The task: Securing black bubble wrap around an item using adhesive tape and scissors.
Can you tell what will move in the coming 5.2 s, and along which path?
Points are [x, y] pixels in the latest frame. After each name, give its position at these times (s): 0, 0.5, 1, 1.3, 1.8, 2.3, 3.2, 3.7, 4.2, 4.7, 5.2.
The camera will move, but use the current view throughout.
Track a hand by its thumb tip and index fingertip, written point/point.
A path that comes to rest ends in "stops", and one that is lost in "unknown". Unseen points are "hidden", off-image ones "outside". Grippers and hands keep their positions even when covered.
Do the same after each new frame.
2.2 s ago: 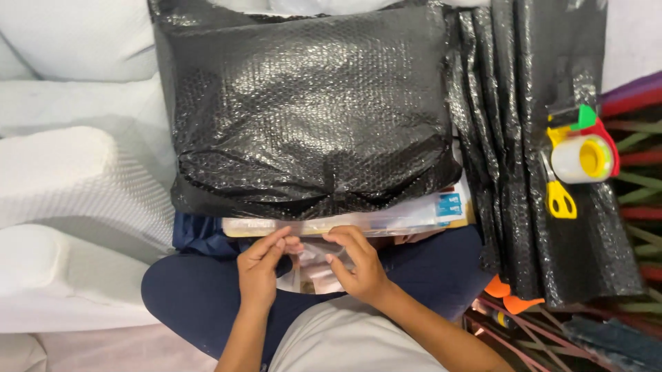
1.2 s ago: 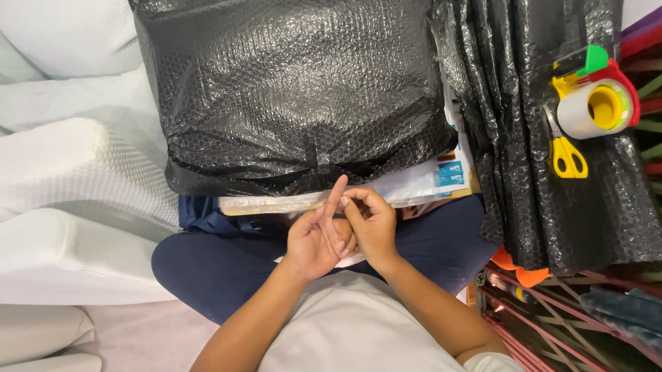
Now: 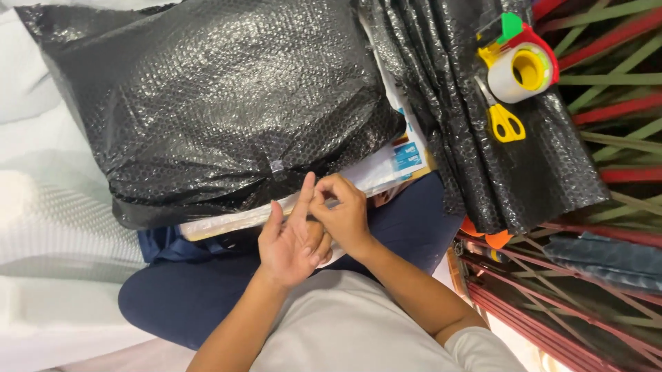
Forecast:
colorful tape dispenser: [519, 64] [519, 64] [519, 64] [519, 64] [519, 64] [532, 69] [347, 200] [310, 253] [308, 263] [306, 266] [312, 265]
left hand: [269, 202]/[311, 177] [320, 205]/[320, 186] [251, 209]/[235, 189] [236, 188]/[215, 168] [247, 179]/[234, 161] [372, 133]/[378, 112] [332, 171]/[334, 150] [314, 233]/[312, 202] [313, 238]/[316, 223] [322, 242]/[319, 232] [325, 249]/[305, 218]
right hand: [318, 195]/[318, 194] [336, 193]/[332, 196] [332, 178]/[342, 162] [329, 148]/[335, 134] [473, 139]/[473, 134] [496, 79]/[540, 35] [359, 191]/[361, 163] [324, 209]/[323, 207] [322, 219]/[325, 221] [325, 215]/[327, 219] [327, 208]/[331, 210]

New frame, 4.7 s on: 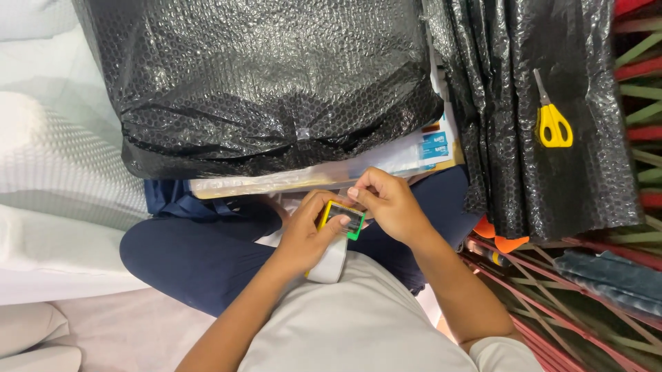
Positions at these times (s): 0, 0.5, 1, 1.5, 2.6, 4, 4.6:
colorful tape dispenser: [332, 241] [339, 241] [343, 249] [336, 242] [321, 248] [312, 251] [310, 252]
yellow-handled scissors: [550, 117] [550, 117] [550, 117] [550, 117] [447, 171] [391, 209] [390, 209]
left hand: [347, 219]/[345, 209] [351, 227]/[333, 192] [347, 249]/[349, 199] [344, 241]/[347, 186] [341, 244]/[338, 185] [339, 251]/[337, 190] [338, 251]/[336, 189]
right hand: [352, 192]/[353, 197] [355, 185]/[358, 188] [361, 193]/[351, 172] [517, 138]/[531, 126] [475, 182]/[449, 181] [406, 222]/[406, 221] [400, 222]/[408, 222]

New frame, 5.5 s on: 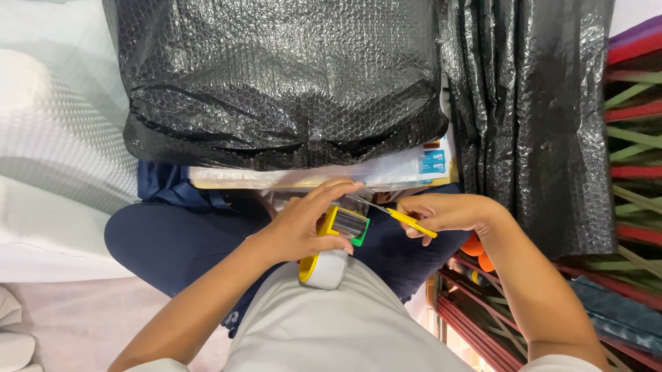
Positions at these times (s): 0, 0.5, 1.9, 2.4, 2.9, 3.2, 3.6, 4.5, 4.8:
colorful tape dispenser: [331, 246] [332, 246] [328, 245] [480, 154] [540, 120] [564, 93] [577, 93] [591, 84] [591, 84]
yellow-handled scissors: [398, 216] [394, 213] [389, 208] [568, 154] [582, 166] stops
small piece of clear tape: hidden hidden [349, 184] [522, 79] [608, 29] [603, 11] [504, 109] [408, 194] [409, 199]
left hand: [354, 251]/[358, 186] [354, 252]/[360, 188] [350, 237]/[346, 175] [529, 140]/[515, 60] [619, 94]/[590, 19] [604, 46]/outside [478, 103]/[488, 98] [382, 181]/[400, 198] [376, 182]/[398, 199]
right hand: [405, 234]/[409, 233] [402, 229]/[407, 229] [406, 218]/[409, 220] [559, 170]/[570, 176] [564, 149]/[554, 138] [571, 119]/[582, 125] [548, 121]/[587, 107] [419, 208]/[421, 192] [414, 205]/[413, 206]

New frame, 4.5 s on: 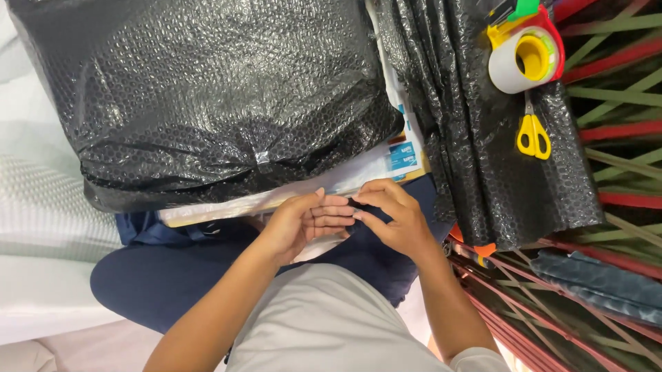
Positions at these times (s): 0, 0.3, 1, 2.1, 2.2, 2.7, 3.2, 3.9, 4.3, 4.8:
black bubble-wrapped package: [217, 91] [217, 91] [210, 85] [202, 92] [202, 93] [200, 92] [198, 92] [195, 93] stops
small piece of clear tape: [350, 198] [350, 203] [341, 125] [335, 125] [332, 136] [324, 133] [323, 129] [318, 126] stops
left hand: [318, 190]/[345, 203] [315, 192]/[344, 204] [314, 154]/[307, 152] [309, 138]/[305, 139] stops
right hand: [359, 211]/[356, 195] [353, 209]/[352, 210] [345, 140]/[346, 128] [334, 127]/[338, 123] [339, 136]/[337, 130] [332, 133]/[330, 129] [330, 129]/[327, 120] [323, 125]/[324, 111] [324, 128]/[317, 116] [323, 128]/[316, 124]

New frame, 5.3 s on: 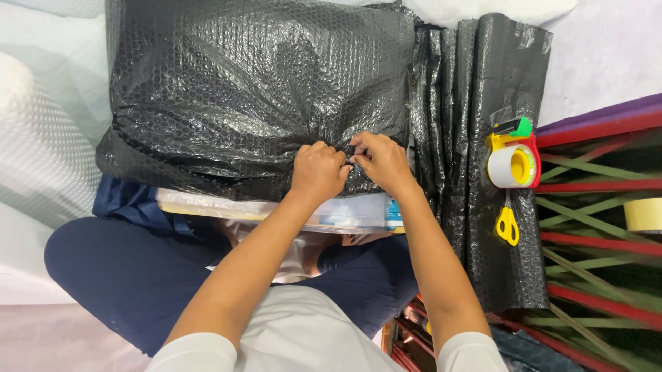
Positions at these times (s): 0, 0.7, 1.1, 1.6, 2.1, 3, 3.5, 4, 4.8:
black bubble-wrapped package: [257, 97] [260, 97] [265, 94] [292, 102] [303, 114] [294, 92] [298, 108] [284, 125] [273, 134]
left hand: [345, 167]/[339, 164] [343, 166]/[340, 163] [346, 168]/[341, 164] [361, 189]/[359, 163] [337, 180]/[341, 168] [134, 128]/[113, 130] [104, 104]/[84, 102] [200, 197]/[223, 191] [138, 117]/[122, 144]
right hand: [358, 159]/[354, 147] [355, 174]/[356, 162] [348, 181]/[358, 156] [386, 194]/[399, 171] [511, 229]/[528, 221] [408, 142]/[417, 139] [408, 171]/[419, 166] [339, 40]/[352, 26] [368, 78]/[368, 90]

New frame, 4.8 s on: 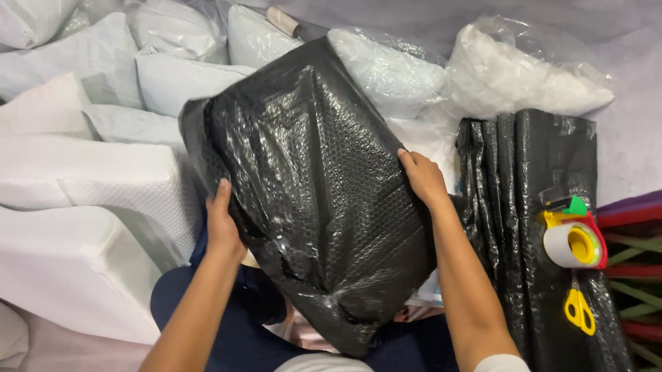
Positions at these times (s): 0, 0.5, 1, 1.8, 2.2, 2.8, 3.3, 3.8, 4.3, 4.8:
black bubble-wrapped package: [316, 191] [336, 208] [334, 219] [317, 222] [314, 202] [333, 191] [327, 192] [336, 193] [346, 194] [348, 216]
colorful tape dispenser: [574, 237] [574, 237] [574, 237] [574, 237] [574, 237] [574, 237] [574, 237] [574, 237] [574, 237] [581, 277]
left hand: [223, 172]/[209, 191] [301, 112]/[280, 107] [256, 174]/[247, 151] [233, 270]/[226, 253] [207, 177]/[193, 169] [274, 182]/[267, 142] [284, 244]/[304, 230] [316, 288]/[319, 261] [319, 260]/[323, 259] [359, 248]/[365, 235]
right hand: [399, 151]/[403, 161] [391, 243]/[394, 256] [404, 210]/[414, 210] [414, 137]/[418, 144] [455, 192]/[452, 208] [426, 234]/[452, 224] [370, 259]/[376, 259] [342, 285]/[345, 270] [351, 276]/[353, 270] [530, 288]/[582, 290]

